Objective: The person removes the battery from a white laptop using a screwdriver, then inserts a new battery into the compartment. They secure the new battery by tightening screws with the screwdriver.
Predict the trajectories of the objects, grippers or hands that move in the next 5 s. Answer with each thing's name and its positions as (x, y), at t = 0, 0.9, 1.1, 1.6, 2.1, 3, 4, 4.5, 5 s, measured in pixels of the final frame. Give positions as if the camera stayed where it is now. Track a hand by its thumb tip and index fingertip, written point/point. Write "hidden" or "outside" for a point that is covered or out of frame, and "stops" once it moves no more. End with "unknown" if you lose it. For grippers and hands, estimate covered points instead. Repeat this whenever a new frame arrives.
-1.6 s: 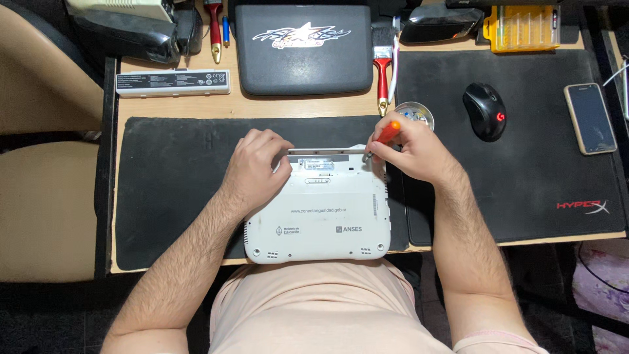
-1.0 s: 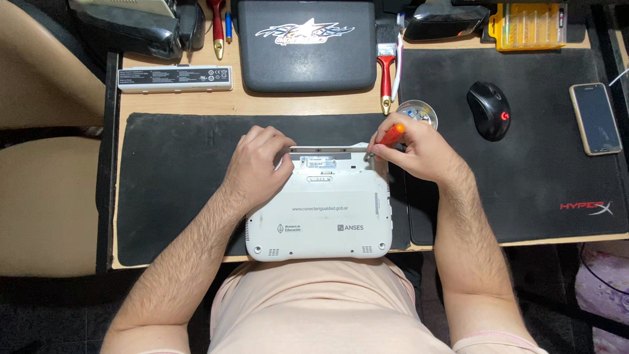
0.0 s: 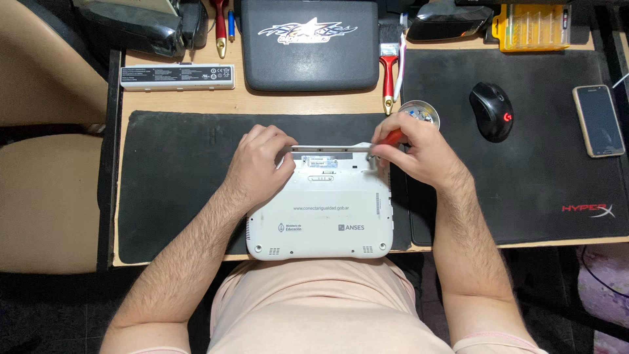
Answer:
right hand: (372, 146)/(381, 137) (387, 147)/(386, 133) (395, 135)/(379, 134) (389, 140)/(388, 133) (387, 141)/(376, 131) (385, 143)/(376, 133) (383, 150)/(380, 135) (385, 139)/(366, 136) (381, 144)/(372, 132)

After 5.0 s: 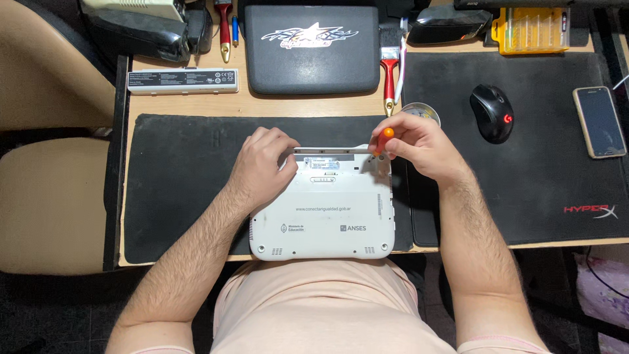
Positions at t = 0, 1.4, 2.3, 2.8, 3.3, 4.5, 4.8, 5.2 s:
red and orange screwdriver: (382, 142) (355, 141) (351, 145) (350, 146) (351, 145) (349, 144) (348, 142) (352, 139)
right hand: (382, 146)/(372, 134) (344, 156)/(353, 137) (343, 149)/(343, 128) (360, 137)/(347, 132) (364, 133)/(350, 131) (358, 136)/(341, 135) (353, 140)/(338, 130) (360, 133)/(341, 124)

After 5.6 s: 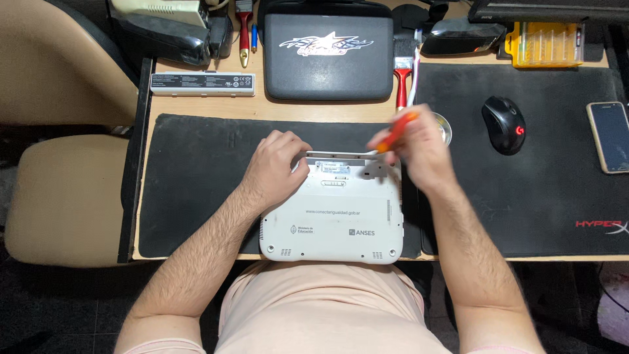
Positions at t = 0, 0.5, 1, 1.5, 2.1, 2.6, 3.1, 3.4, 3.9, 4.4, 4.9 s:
red and orange screwdriver: (395, 133) (460, 106) (422, 118) (308, 131) (297, 140) (280, 146) (286, 146) (284, 145) (288, 146) (289, 150) (287, 144)
left hand: (302, 158)/(307, 153) (301, 157)/(307, 152) (287, 159)/(307, 146) (279, 162)/(306, 143) (271, 170)/(304, 124) (276, 165)/(302, 124) (276, 165)/(299, 147) (276, 167)/(296, 151) (276, 167)/(293, 156) (279, 168)/(292, 158) (280, 167)/(301, 151)
right hand: (413, 119)/(391, 117) (443, 110)/(451, 110) (397, 126)/(427, 90) (301, 142)/(299, 114) (293, 150)/(293, 135) (280, 138)/(263, 128) (292, 134)/(273, 127) (290, 134)/(270, 134) (292, 134)/(283, 131) (291, 140)/(282, 132) (291, 134)/(274, 132)

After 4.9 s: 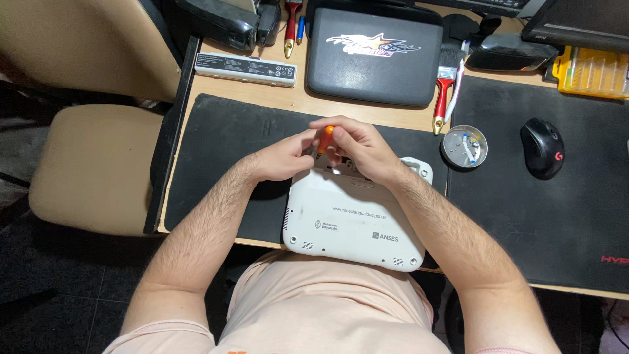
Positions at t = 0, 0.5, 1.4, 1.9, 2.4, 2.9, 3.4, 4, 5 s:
left hand: (313, 161)/(336, 148) (314, 161)/(324, 152) (308, 161)/(318, 154) (307, 161)/(316, 153) (306, 160)/(316, 153) (310, 162)/(324, 153) (308, 160)/(323, 154) (309, 160)/(322, 154) (313, 160)/(331, 150)
right hand: (332, 130)/(314, 126) (325, 139)/(314, 130) (327, 135)/(314, 132) (328, 134)/(315, 132) (329, 134)/(316, 130) (332, 133)/(315, 130) (329, 139)/(325, 130) (321, 148)/(320, 129) (334, 130)/(314, 122)

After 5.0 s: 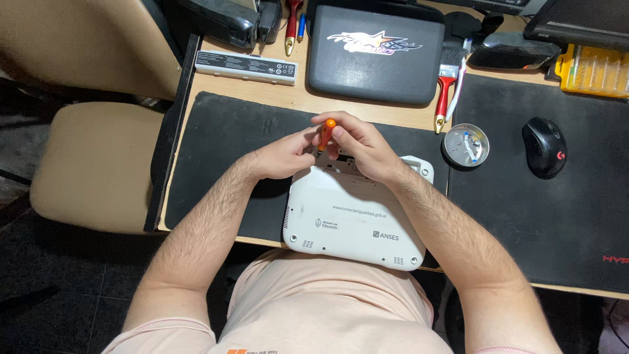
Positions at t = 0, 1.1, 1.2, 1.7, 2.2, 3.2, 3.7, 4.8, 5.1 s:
red and orange screwdriver: (326, 135) (326, 135) (326, 135) (326, 135) (332, 133) (349, 149) (350, 147) (350, 146) (379, 135)
left hand: (313, 158)/(331, 148) (312, 158)/(331, 148) (310, 158)/(330, 147) (312, 159)/(323, 150) (306, 157)/(332, 126) (309, 153)/(314, 140) stops
right hand: (335, 128)/(315, 120) (335, 128)/(316, 123) (334, 129)/(316, 124) (333, 129)/(314, 127) (341, 123)/(326, 119) (340, 154)/(348, 143) (340, 153)/(349, 143) (342, 150)/(351, 140) (369, 136)/(383, 120)

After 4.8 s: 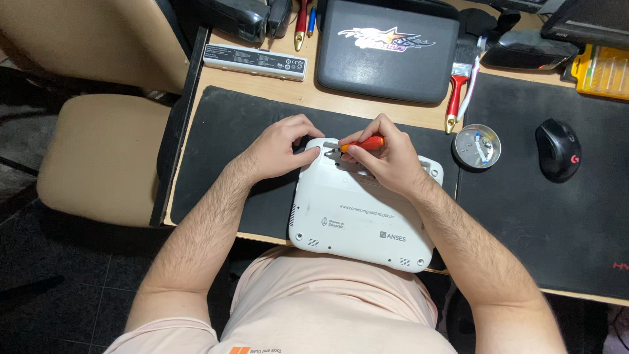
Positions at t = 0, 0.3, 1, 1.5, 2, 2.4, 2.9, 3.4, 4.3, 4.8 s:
red and orange screwdriver: (360, 146) (389, 134) (520, 128) (529, 126) (489, 141) (447, 155) (443, 162) (440, 165) (377, 153) (366, 155)
left hand: (318, 151)/(323, 138) (318, 152)/(322, 139) (321, 149)/(324, 137) (322, 149)/(327, 136) (324, 135)/(316, 142) (327, 142)/(320, 139) (328, 144)/(320, 138) (331, 150)/(327, 138) (328, 147)/(335, 135) (327, 146)/(335, 134)
right hand: (351, 149)/(361, 139) (379, 135)/(394, 119) (494, 129)/(522, 121) (508, 124)/(525, 121) (475, 133)/(454, 144) (425, 168)/(446, 141) (420, 174)/(435, 158) (419, 176)/(433, 163) (361, 160)/(371, 149) (353, 161)/(366, 149)

